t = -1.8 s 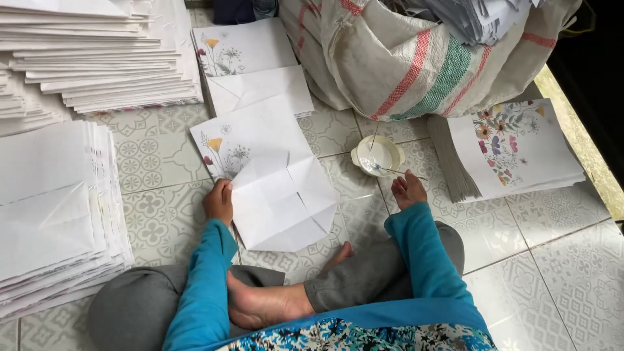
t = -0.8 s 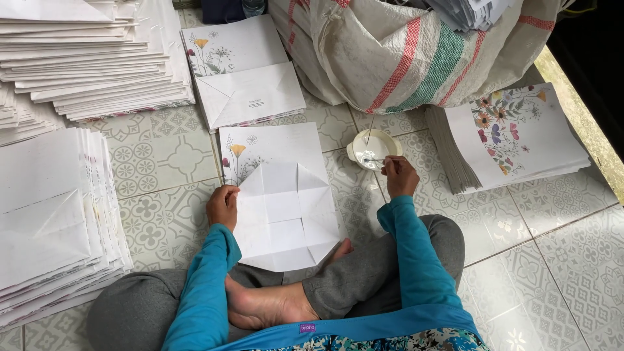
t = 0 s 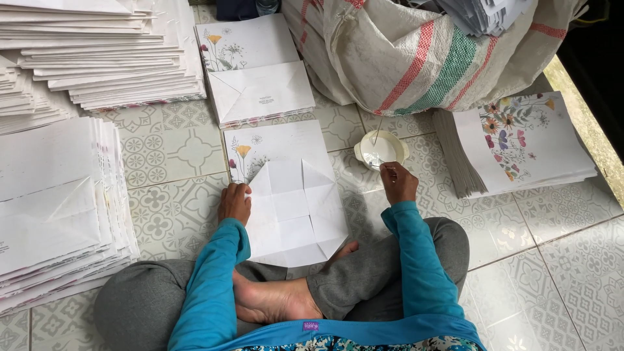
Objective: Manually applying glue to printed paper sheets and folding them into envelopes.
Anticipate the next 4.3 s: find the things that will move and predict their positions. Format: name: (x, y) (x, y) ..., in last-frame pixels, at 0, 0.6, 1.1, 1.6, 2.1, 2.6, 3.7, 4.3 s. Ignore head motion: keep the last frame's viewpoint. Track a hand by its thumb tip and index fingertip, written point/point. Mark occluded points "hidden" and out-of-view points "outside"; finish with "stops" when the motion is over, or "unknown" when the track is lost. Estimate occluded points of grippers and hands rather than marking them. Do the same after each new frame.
thin glue brush with blue tip: (390, 170) (387, 167) (376, 159) (379, 171) (378, 172) (331, 160) (265, 168) (258, 174)
left hand: (249, 199)/(248, 193) (257, 212)/(252, 194) (269, 221)/(264, 193) (268, 222)/(264, 194) (269, 222)/(265, 194) (272, 220)/(269, 193) (275, 204)/(269, 192) (271, 218)/(272, 200)
right hand: (382, 167)/(383, 167) (384, 164)/(385, 169) (383, 157)/(381, 159) (374, 171)/(375, 171) (372, 171)/(370, 172) (335, 160)/(337, 156) (265, 169)/(264, 168) (259, 175)/(257, 175)

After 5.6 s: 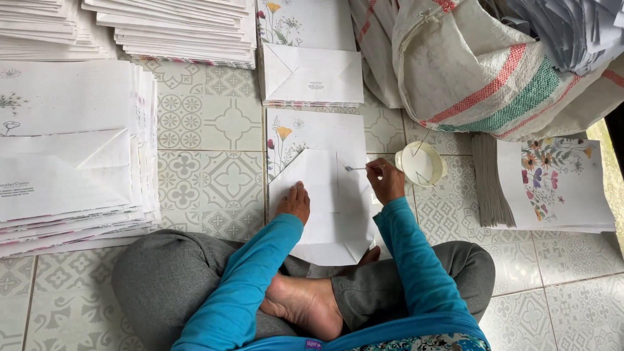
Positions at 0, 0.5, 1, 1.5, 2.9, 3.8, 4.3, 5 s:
thin glue brush with blue tip: (371, 169) (370, 163) (384, 180) (317, 159) (344, 162) (308, 238) (310, 252) (311, 250)
left hand: (293, 214)/(303, 190) (293, 215)/(304, 189) (293, 215)/(303, 190) (297, 212)/(303, 192) (294, 204)/(302, 188) (276, 239)/(299, 203) (277, 235)/(299, 208) (276, 235)/(298, 209)
right hand: (368, 170)/(368, 167) (364, 165)/(364, 162) (382, 182)/(381, 179) (316, 161)/(313, 158) (352, 163)/(354, 161) (307, 242)/(304, 238) (308, 253)/(304, 256) (307, 251)/(307, 253)

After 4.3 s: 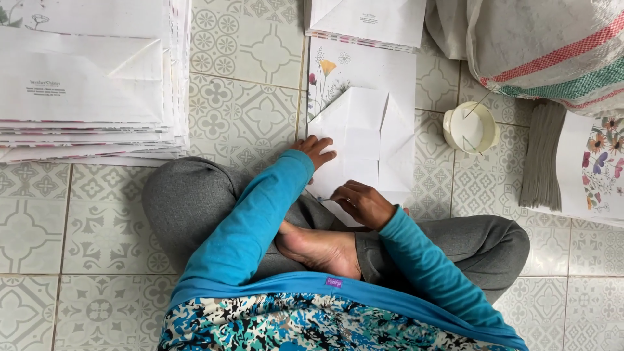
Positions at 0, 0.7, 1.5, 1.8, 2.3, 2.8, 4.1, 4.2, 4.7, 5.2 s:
thin glue brush with blue tip: (341, 198) (343, 196) (367, 215) (380, 219) (398, 221) (379, 208) (436, 201) (432, 202) (422, 212) (427, 215)
right hand: (339, 199)/(335, 201) (339, 196)/(338, 199) (362, 215)/(359, 218) (374, 219)/(372, 221) (401, 220)/(393, 223) (378, 210)/(377, 208) (434, 199)/(430, 195) (429, 203)/(425, 198) (423, 215)/(419, 208) (421, 212)/(418, 207)

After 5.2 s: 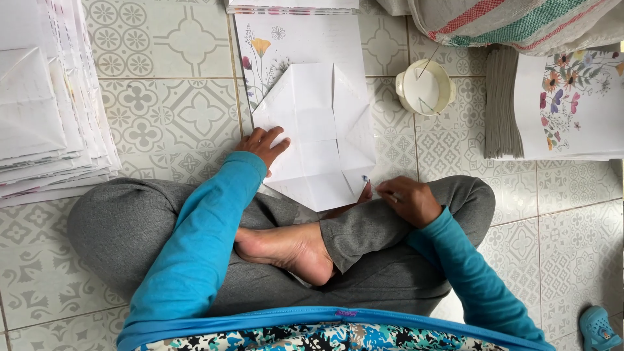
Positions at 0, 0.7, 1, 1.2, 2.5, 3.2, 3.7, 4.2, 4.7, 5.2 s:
white floral paper bag: (307, 103) (307, 103) (307, 103) (307, 103) (307, 103) (306, 114) (307, 121) (303, 112) (303, 110) (302, 106)
thin glue brush with blue tip: (388, 194) (393, 173) (393, 168) (395, 168) (467, 107) (444, 120) stops
left hand: (266, 172)/(286, 144) (266, 172)/(285, 144) (266, 172)/(286, 144) (266, 171)/(286, 143) (271, 172)/(288, 144) (266, 138)/(255, 105) (258, 141)/(267, 119) (272, 163)/(285, 145) (284, 164)/(284, 151) (271, 164)/(286, 142)
right hand: (382, 193)/(377, 189) (390, 171)/(386, 169) (394, 169)/(390, 167) (392, 167)/(388, 165) (473, 110)/(471, 107) (473, 115)/(499, 101) (356, 132)/(350, 89) (337, 169)/(326, 145) (346, 199)/(327, 150) (304, 170)/(295, 143)

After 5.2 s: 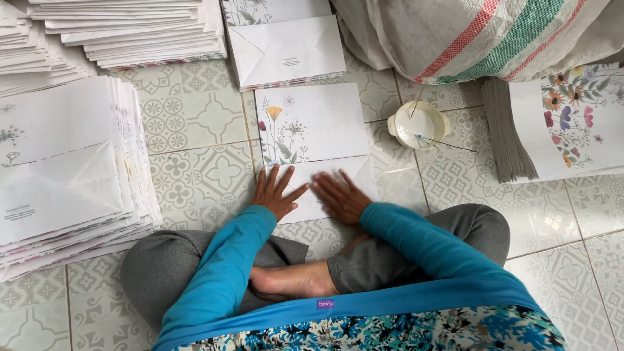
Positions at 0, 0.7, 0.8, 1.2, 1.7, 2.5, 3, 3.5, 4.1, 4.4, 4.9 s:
white floral paper bag: (314, 152) (310, 143) (310, 143) (310, 143) (310, 143) (318, 165) (318, 142) (311, 136) (303, 150) (309, 154) (307, 13)
left hand: (295, 205)/(306, 184) (284, 229)/(291, 205) (282, 233)/(287, 209) (311, 213)/(310, 191) (317, 209)/(313, 180) (294, 197)/(269, 183) (346, 194)/(347, 172) (345, 188)/(349, 168) (275, 186)/(248, 170) (278, 188)/(264, 175) (243, 85)/(217, 53)
right hand: (323, 207)/(311, 184) (312, 193)/(315, 160) (318, 184)/(319, 155) (324, 178)/(321, 154) (342, 173)/(345, 150) (355, 209)/(380, 184) (348, 175)/(379, 156) (374, 192)/(382, 142) (356, 197)/(371, 179) (361, 187)/(375, 166) (378, 76)/(397, 51)

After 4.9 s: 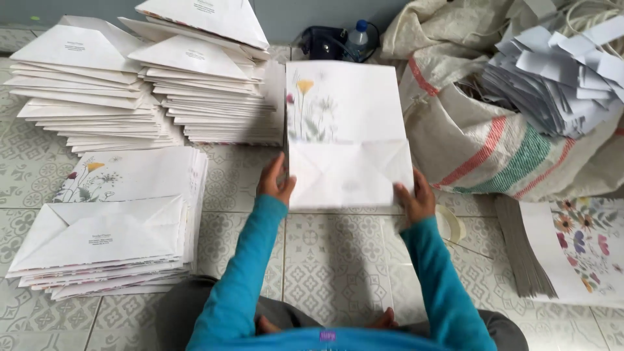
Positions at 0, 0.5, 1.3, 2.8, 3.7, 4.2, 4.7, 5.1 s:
white floral paper bag: (345, 135) (330, 131) stops
thin glue brush with blue tip: (462, 248) (462, 248) (462, 248) (462, 248) (462, 248) (462, 248) (457, 234) (455, 233)
white floral paper bag: (115, 205) (115, 205) (135, 201) (331, 226) (344, 216) (343, 210) (337, 219) (338, 221)
left hand: (294, 176)/(280, 153) (266, 227)/(268, 232) (188, 227)/(163, 212) (337, 287)/(323, 257) (329, 248)/(331, 234) (338, 237)/(335, 213) (344, 235)/(338, 216) (347, 234)/(340, 216)
right hand: (396, 183)/(411, 167) (358, 187)/(374, 163) (311, 288)/(308, 255) (391, 269)/(397, 262) (381, 283)/(383, 255) (465, 242)/(474, 250) (455, 231)/(451, 230) (455, 231)/(452, 230)

